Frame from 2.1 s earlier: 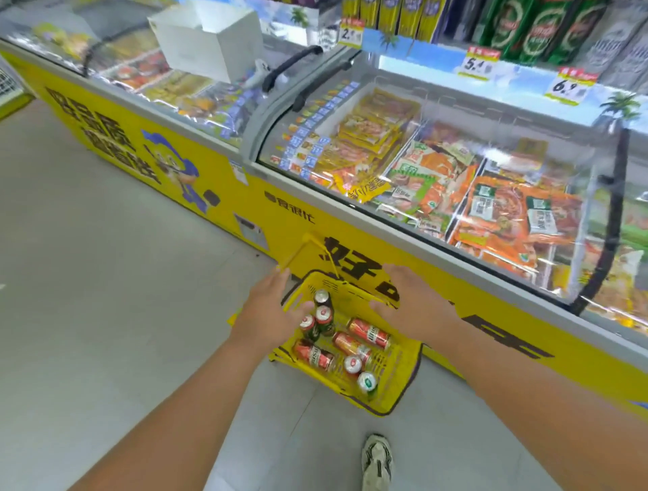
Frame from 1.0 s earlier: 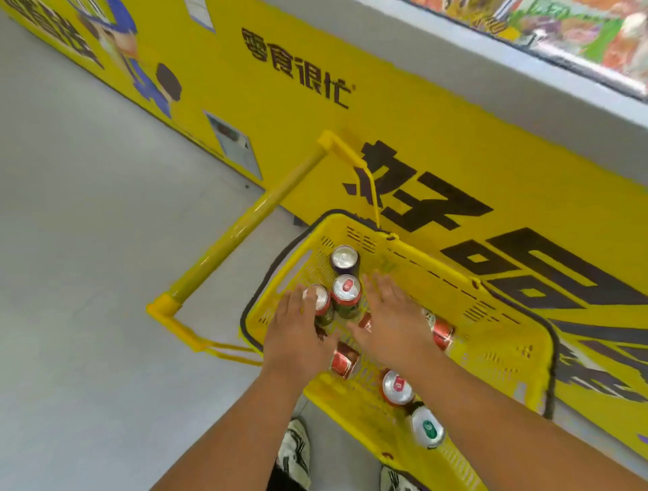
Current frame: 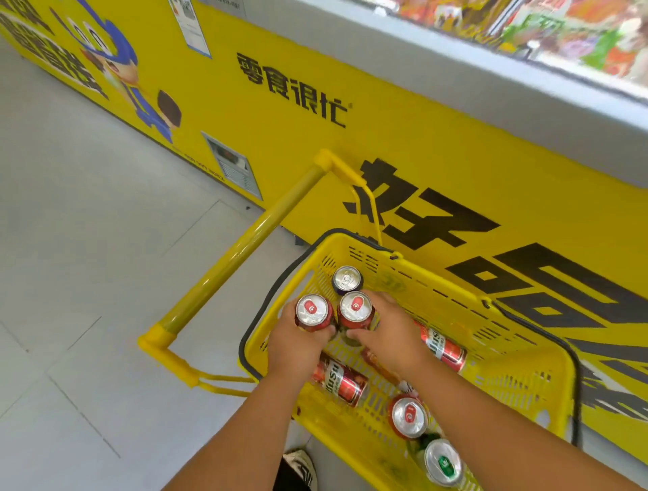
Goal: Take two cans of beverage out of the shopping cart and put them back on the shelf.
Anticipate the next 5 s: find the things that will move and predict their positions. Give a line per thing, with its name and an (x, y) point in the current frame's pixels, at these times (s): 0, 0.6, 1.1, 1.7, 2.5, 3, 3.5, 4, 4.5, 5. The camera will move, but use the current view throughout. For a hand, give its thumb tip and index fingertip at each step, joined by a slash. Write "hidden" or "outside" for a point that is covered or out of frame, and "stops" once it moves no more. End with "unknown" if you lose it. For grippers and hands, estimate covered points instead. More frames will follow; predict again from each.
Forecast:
green Tsingtao beer can: (314, 315) (365, 140) hidden hidden hidden hidden hidden hidden hidden outside
left hand: (336, 328)/(312, 306) (403, 170)/(350, 75) unknown

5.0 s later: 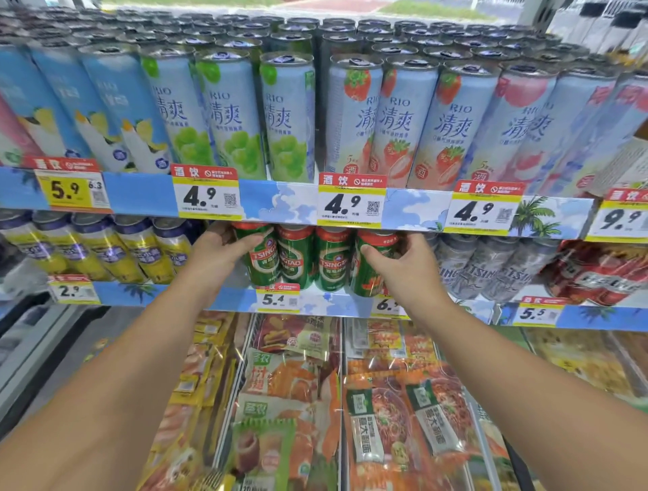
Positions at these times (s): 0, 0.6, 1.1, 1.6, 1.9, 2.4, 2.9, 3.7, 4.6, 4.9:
left hand: (261, 232)/(253, 221) (265, 239)/(257, 221) (266, 245)/(255, 223) (263, 244)/(248, 225) (260, 252)/(235, 236) (297, 337)/(271, 286) outside/(376, 483) unknown
right hand: (364, 244)/(383, 235) (356, 242)/(372, 238) (355, 246)/(373, 230) (366, 250)/(375, 250) (369, 267)/(392, 243) (381, 340)/(390, 290) outside/(563, 461) unknown

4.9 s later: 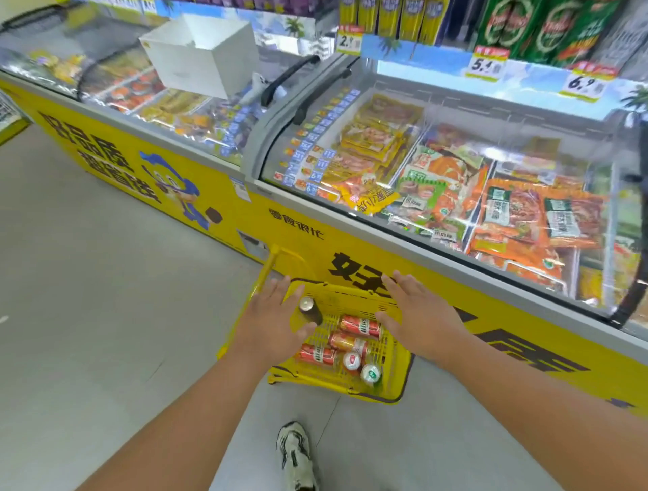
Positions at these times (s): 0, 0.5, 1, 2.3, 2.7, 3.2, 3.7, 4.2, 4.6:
red Wusu beer can: (317, 354) (317, 354) (317, 354) (319, 367) (316, 350) (311, 322) (351, 215) (523, 101) outside
red Wusu beer can: (360, 326) (360, 326) (360, 326) (358, 331) (357, 334) (350, 313) (426, 215) outside outside
left hand: (313, 321)/(300, 280) (308, 323)/(297, 297) (319, 342)/(306, 323) (322, 348)/(318, 366) unknown
right hand: (374, 308)/(384, 269) (357, 310)/(368, 285) (361, 328)/(370, 306) (345, 337)/(350, 321) (343, 340)/(351, 327) (339, 318)/(349, 300) (411, 217)/(433, 189) outside outside

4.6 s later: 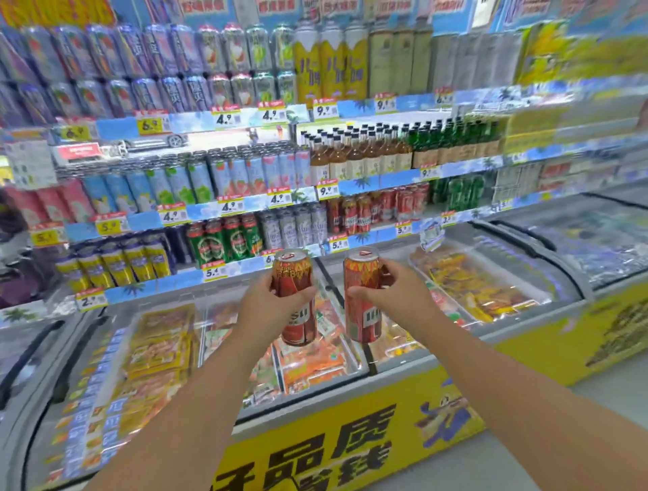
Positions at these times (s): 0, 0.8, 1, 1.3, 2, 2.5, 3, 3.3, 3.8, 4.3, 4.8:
red Wusu beer can: (295, 298) (454, 225) (448, 218) (432, 203) (397, 204) (356, 211) (346, 214) (343, 214) (341, 216) stops
red Wusu beer can: (362, 296) (507, 219) (496, 209) (472, 198) (431, 198) (403, 204) (390, 205) (386, 205) stops
left hand: (319, 285)/(301, 273) (472, 215)/(444, 210) (462, 209)/(438, 203) (443, 196)/(421, 192) (401, 201)/(386, 199) (362, 207)/(349, 208) (350, 207)/(338, 210) (348, 206)/(336, 211) (346, 211)/(335, 210) stops
right hand: (352, 285)/(365, 264) (497, 212)/(501, 198) (487, 203)/(492, 192) (465, 193)/(466, 184) (426, 194)/(425, 185) (397, 203)/(398, 196) (384, 203)/(387, 198) (381, 204)/(383, 198) (377, 203)/(381, 198) stops

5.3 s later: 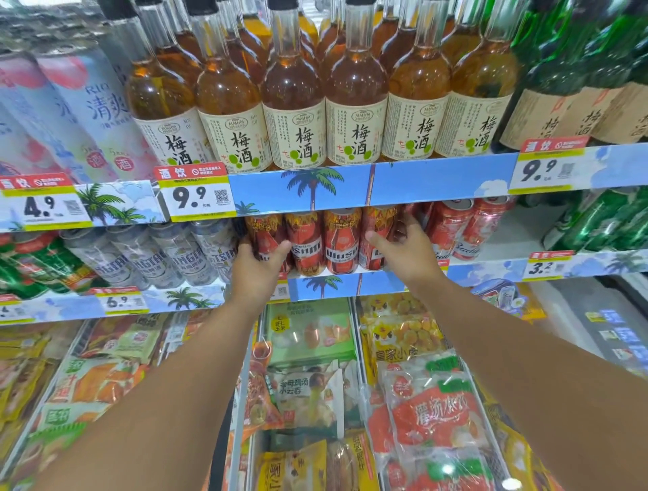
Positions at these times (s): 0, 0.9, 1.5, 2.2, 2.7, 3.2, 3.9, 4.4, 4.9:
left hand: (286, 241)/(265, 247) (283, 347)/(254, 288) outside unknown
right hand: (371, 230)/(394, 214) (371, 339)/(394, 274) outside unknown

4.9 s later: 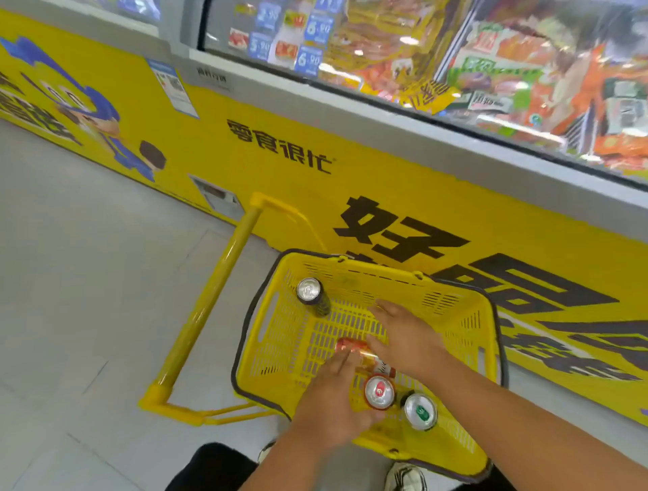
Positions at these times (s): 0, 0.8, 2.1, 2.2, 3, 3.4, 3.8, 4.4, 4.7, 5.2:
left hand: (381, 410)/(357, 345) (378, 419)/(385, 375) unknown
right hand: (364, 336)/(368, 303) (350, 371)/(355, 350) unknown

